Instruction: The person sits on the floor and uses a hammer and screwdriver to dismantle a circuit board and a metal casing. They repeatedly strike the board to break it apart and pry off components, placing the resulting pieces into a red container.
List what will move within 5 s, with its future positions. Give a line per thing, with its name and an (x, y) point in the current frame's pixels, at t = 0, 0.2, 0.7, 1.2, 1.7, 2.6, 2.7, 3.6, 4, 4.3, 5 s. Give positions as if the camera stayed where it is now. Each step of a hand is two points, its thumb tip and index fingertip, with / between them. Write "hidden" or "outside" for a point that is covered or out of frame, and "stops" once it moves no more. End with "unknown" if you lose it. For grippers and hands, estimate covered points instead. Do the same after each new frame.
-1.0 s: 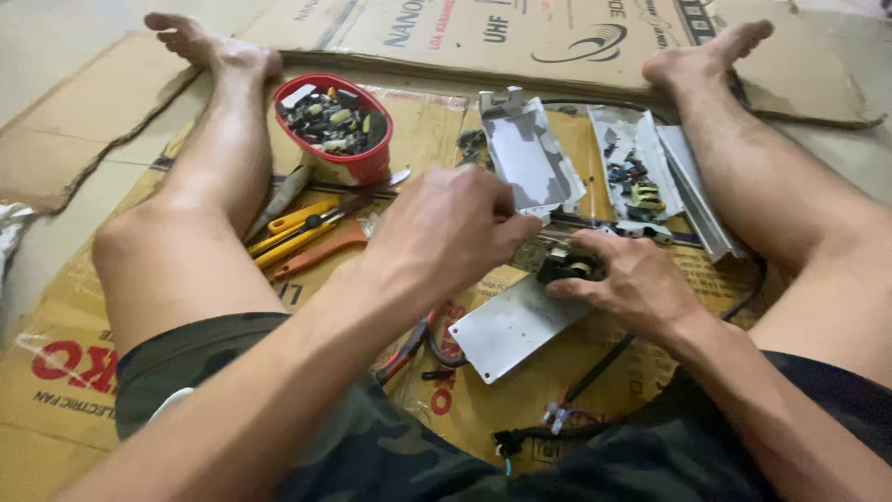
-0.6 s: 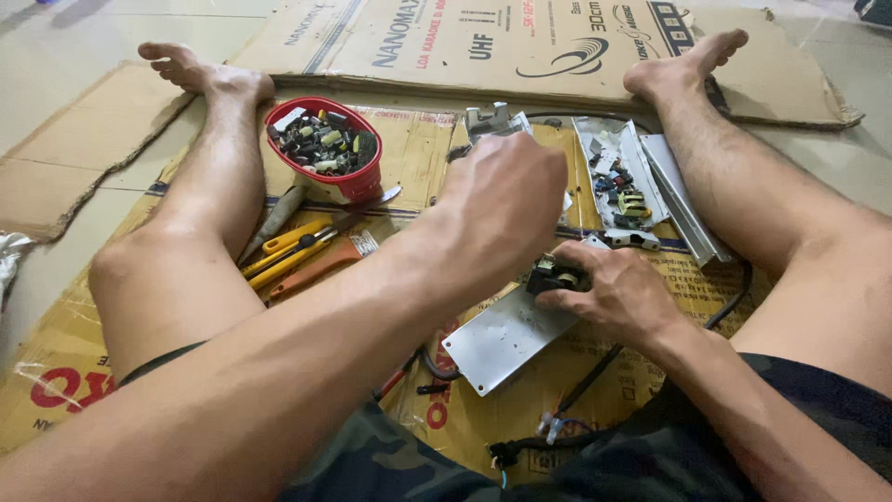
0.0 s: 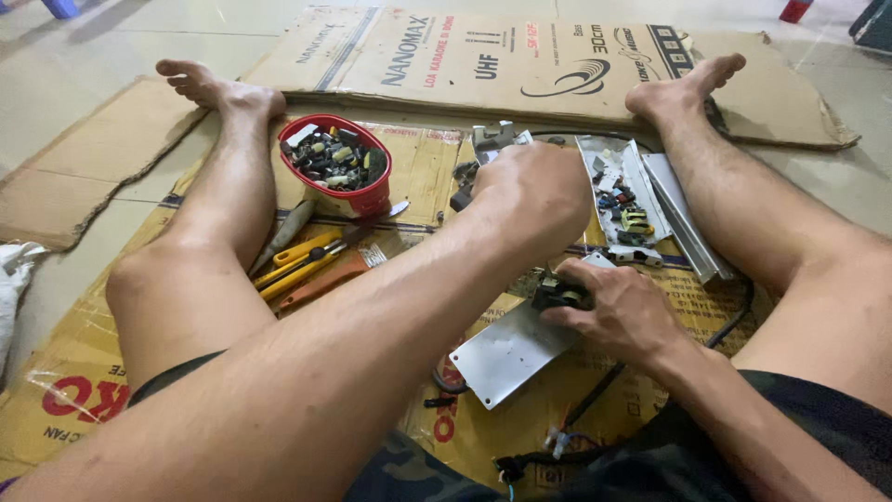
wooden-handled hammer: (435, 230) (435, 230) (435, 230) (427, 247) (421, 257) (463, 172) (472, 177) (474, 251) (413, 229) (407, 225) (395, 273)
amber-handled screwdriver: (583, 234) (583, 235) (572, 235) (560, 234) (568, 235) (570, 240) (566, 244) (567, 247) (577, 240) (570, 244) (532, 302)
green circuit board: (546, 289) (544, 288) (547, 292) (510, 272) (510, 272) (510, 272) (510, 272) (510, 272) (510, 272) (510, 272) (518, 278)
left hand: (557, 174)/(562, 194) (560, 183)/(563, 197) (566, 195)/(571, 207) (583, 73)/(565, 126) (402, 296)/(390, 275) (431, 233)/(433, 279) (426, 252)/(422, 270) (448, 285)/(416, 320) (414, 247)/(401, 279) (485, 163)/(471, 198) (523, 318)/(508, 333)
right hand: (545, 316)/(554, 284) (550, 317)/(557, 289) (545, 312)/(554, 284) (549, 268)/(557, 267) (556, 261)/(564, 264) (551, 273)/(568, 266) (548, 275)/(574, 271) (556, 271)/(562, 244) (565, 260)/(570, 237) (560, 259)/(567, 251) (545, 305)/(564, 283)

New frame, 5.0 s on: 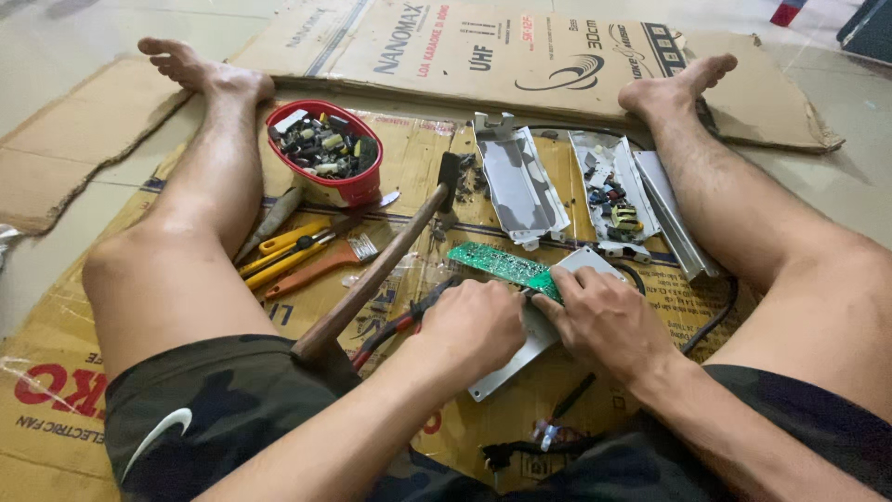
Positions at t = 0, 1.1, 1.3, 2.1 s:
left hand: (513, 311)/(498, 326) (521, 306)/(518, 338) (520, 308)/(495, 341) (511, 299)/(521, 328)

